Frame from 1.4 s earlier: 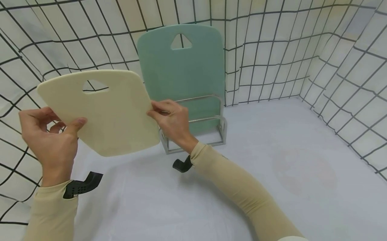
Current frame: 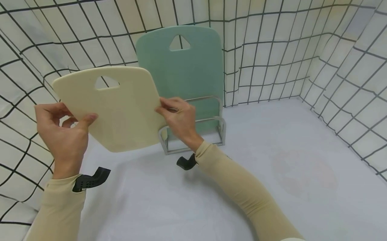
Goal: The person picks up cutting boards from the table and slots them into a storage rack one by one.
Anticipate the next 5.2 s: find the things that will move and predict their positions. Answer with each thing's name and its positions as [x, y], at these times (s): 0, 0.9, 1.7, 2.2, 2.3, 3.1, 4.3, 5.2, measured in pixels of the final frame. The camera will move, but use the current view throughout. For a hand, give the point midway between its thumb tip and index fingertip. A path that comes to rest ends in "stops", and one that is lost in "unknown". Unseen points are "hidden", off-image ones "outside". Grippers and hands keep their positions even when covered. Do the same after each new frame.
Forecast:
cream cutting board: [118, 108] [125, 107] [129, 106] [131, 105] [132, 105] [135, 103] [143, 102] [147, 100]
left hand: [77, 108] [87, 107] [91, 107] [94, 107] [95, 107] [99, 108] [106, 105] [109, 105]
right hand: [151, 105] [158, 104] [162, 101] [164, 100] [164, 100] [168, 97] [173, 96] [177, 94]

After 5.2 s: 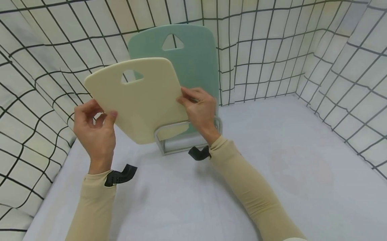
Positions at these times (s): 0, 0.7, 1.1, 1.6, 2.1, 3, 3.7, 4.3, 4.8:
cream cutting board: [141, 101] [143, 100] [144, 101] [149, 100] [151, 100] [157, 98] [159, 97] [163, 96] [166, 96]
left hand: [102, 107] [104, 108] [104, 107] [109, 104] [111, 103] [116, 102] [119, 101] [122, 98] [124, 97]
right hand: [171, 94] [173, 93] [173, 94] [178, 93] [180, 92] [185, 91] [188, 90] [192, 90] [194, 90]

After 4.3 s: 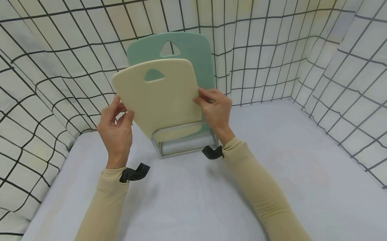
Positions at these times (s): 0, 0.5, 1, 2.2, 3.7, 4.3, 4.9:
cream cutting board: [161, 100] [164, 100] [165, 101] [168, 101] [172, 104] stops
left hand: [120, 102] [123, 101] [124, 102] [128, 103] [134, 105] stops
right hand: [189, 94] [191, 94] [192, 94] [195, 93] [198, 96] stops

